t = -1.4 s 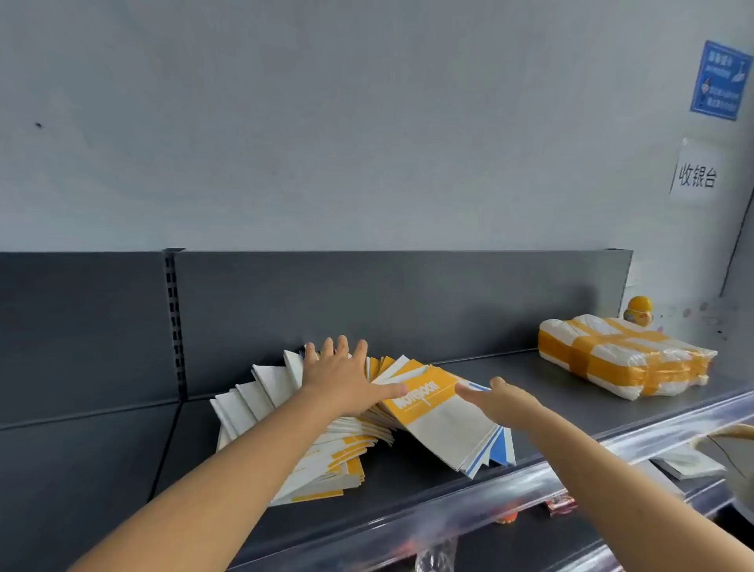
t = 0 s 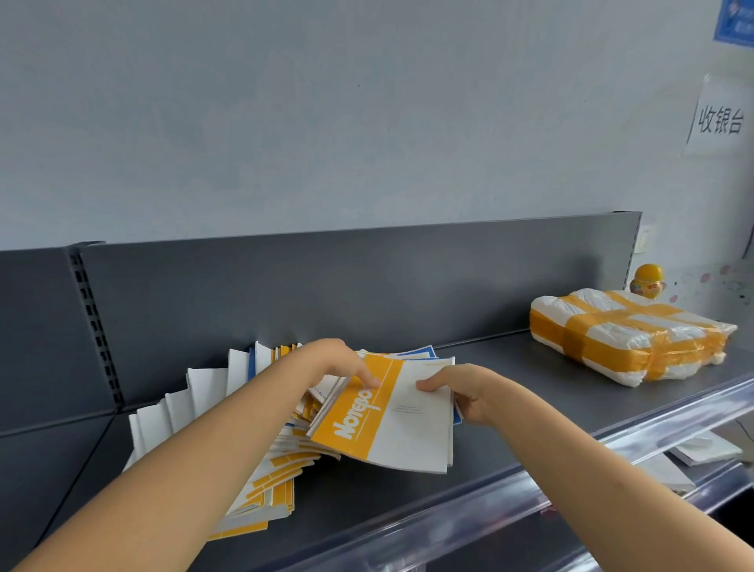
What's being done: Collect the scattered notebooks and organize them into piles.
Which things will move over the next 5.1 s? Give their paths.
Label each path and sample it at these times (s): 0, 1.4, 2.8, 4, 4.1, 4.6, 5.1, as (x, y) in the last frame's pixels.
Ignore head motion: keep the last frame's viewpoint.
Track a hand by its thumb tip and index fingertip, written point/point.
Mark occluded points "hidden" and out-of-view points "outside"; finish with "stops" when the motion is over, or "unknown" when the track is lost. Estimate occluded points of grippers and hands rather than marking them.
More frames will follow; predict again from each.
yellow-topped stack of yellow and blue notebooks: (391, 413) outside outside outside outside outside outside
left hand: (382, 380)/(352, 360) outside outside outside outside outside outside
right hand: (419, 397)/(418, 387) outside outside outside outside outside outside

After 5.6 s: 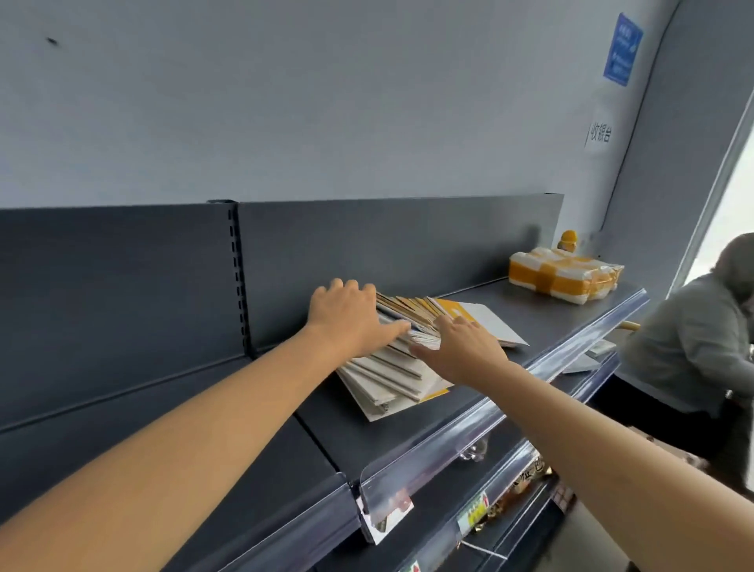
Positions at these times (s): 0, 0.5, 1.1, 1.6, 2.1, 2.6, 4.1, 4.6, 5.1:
uneven stack of yellow notebooks: (481, 322) (481, 322) (480, 315) (469, 284) (347, 304) (176, 371) outside outside outside
left hand: (411, 321)/(365, 292) (460, 278)/(435, 278) (468, 299)/(452, 304) (461, 288)/(461, 290) (318, 291)/(320, 296) (145, 347)/(152, 358) outside outside (236, 367)/(199, 344)
right hand: (407, 341)/(436, 325) (479, 303)/(500, 307) (486, 321)/(485, 313) (471, 276)/(468, 276) (363, 289)/(358, 291) (192, 324)/(209, 336) outside outside (277, 363)/(305, 328)

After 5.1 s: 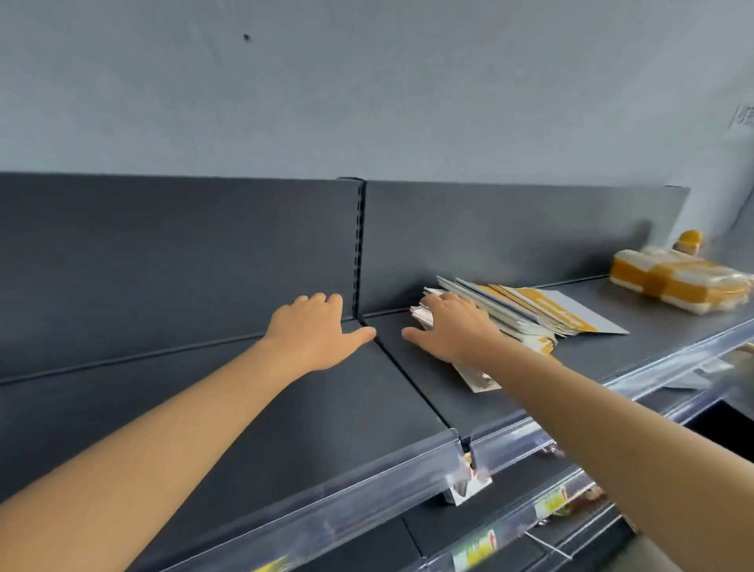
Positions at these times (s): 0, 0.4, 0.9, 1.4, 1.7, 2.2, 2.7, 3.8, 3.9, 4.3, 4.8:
stack of yellow notebooks: (560, 310) (560, 310) (560, 309) (540, 313) (537, 308) (497, 276) (321, 325) (100, 390) stops
left hand: (373, 324)/(336, 301) (478, 277)/(442, 267) (515, 287)/(495, 279) (542, 294)/(529, 294) (547, 297)/(526, 292) (491, 271)/(493, 266) (290, 314)/(290, 305) outside outside (261, 315)/(228, 301) (482, 288)/(440, 277)
right hand: (402, 326)/(423, 299) (499, 301)/(515, 294) (593, 302)/(606, 302) (563, 313)/(566, 308) (558, 297)/(554, 304) (529, 259)/(524, 259) (381, 298)/(364, 294) (107, 354)/(129, 351) (112, 339)/(153, 333) (315, 322)/(349, 296) (510, 295)/(530, 302)

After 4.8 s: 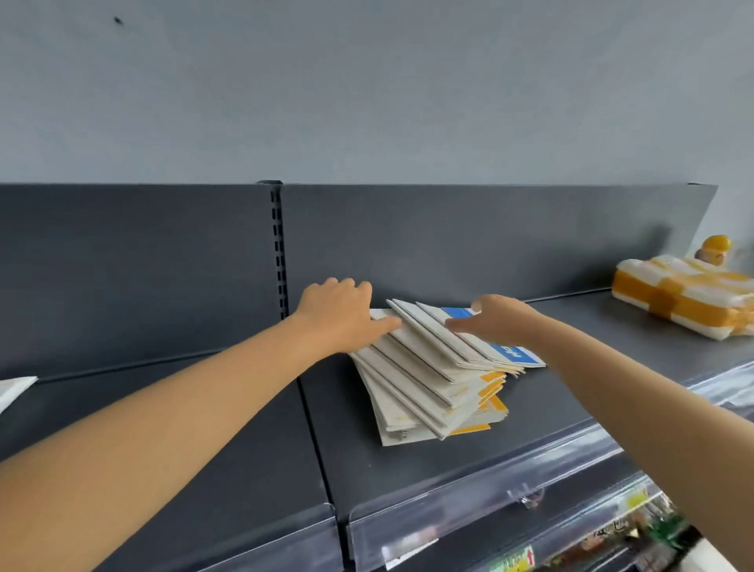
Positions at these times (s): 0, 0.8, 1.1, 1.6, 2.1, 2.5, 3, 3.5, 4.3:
blue-topped stack of notebooks: (471, 339) (480, 342) (477, 344) (449, 342) (442, 340) (452, 331) (459, 309) (382, 359) (29, 426)
left hand: (402, 314)/(361, 298) (427, 316)/(397, 299) (438, 314)/(382, 292) (425, 315)/(390, 311) (460, 335)/(400, 327) (445, 351)/(420, 310) (450, 288)/(423, 274) (339, 343)/(334, 345) outside
right hand: (446, 321)/(476, 330) (498, 339)/(507, 321) (497, 353)/(501, 342) (467, 349)/(460, 334) (457, 347)/(463, 336) (470, 327)/(465, 316) (473, 280)/(468, 264) (410, 335)/(395, 328) (109, 378)/(93, 372)

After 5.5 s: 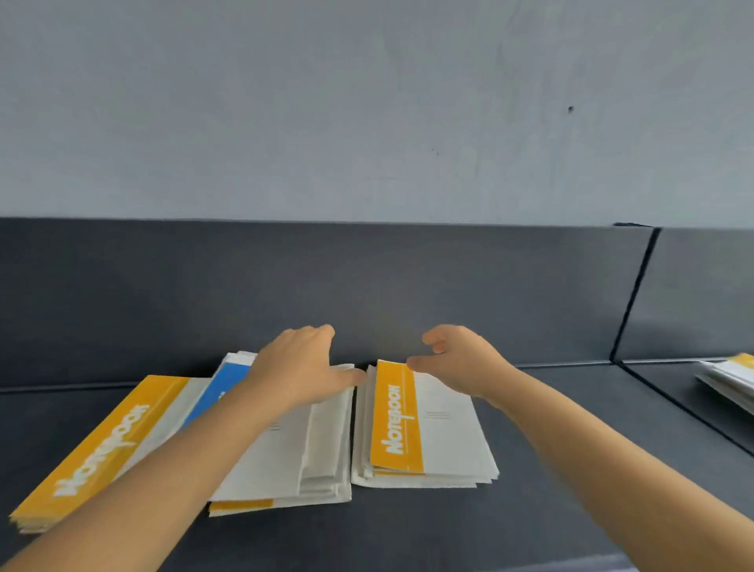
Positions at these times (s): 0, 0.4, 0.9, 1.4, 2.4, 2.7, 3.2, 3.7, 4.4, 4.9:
loose stack of yellow notebooks: (733, 372) (733, 372) (733, 372) outside outside (549, 379) (387, 412) (408, 437) stops
left hand: (364, 366)/(332, 337) (687, 402)/(611, 369) outside outside (751, 346)/(729, 352) (535, 366)/(523, 367) (358, 390)/(347, 367) (508, 360)/(472, 331) outside outside
right hand: (406, 357)/(422, 337) (741, 405)/(744, 376) outside outside outside (571, 368)/(558, 361) (393, 384)/(402, 377) (546, 356)/(561, 338) outside outside

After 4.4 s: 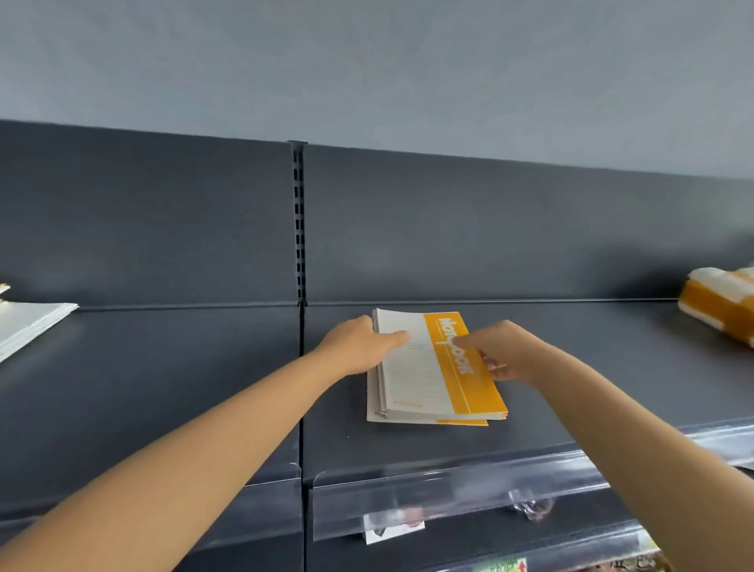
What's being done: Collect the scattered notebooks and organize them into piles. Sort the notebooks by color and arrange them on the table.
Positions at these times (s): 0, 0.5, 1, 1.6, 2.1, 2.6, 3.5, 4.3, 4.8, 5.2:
uneven stack of yellow notebooks: outside outside outside outside outside outside outside (68, 430) stops
stack of yellow notebooks: (29, 324) (29, 324) (29, 324) (29, 324) (29, 324) outside (245, 372) (298, 362) stops
loose stack of yellow notebooks: (4, 290) (4, 290) (4, 290) (4, 290) (4, 290) outside (173, 345) (221, 354) stops
thick stack of yellow notebooks: (434, 366) (413, 355) outside outside outside outside (88, 339) (136, 379) stops
yellow and white notebook: (436, 361) (415, 349) (27, 291) outside outside outside (96, 314) (130, 315) (143, 318) (135, 317)
left hand: (407, 332)/(378, 338) (395, 328)/(393, 328) outside outside outside outside outside (53, 298)/(60, 295) (73, 302)/(71, 260) (53, 292)/(60, 270)
right hand: (448, 342)/(470, 346) (412, 325)/(423, 339) (17, 287)/(63, 287) outside outside outside outside/(41, 299) (113, 289)/(159, 276) (138, 272)/(177, 273) (144, 281)/(177, 267)

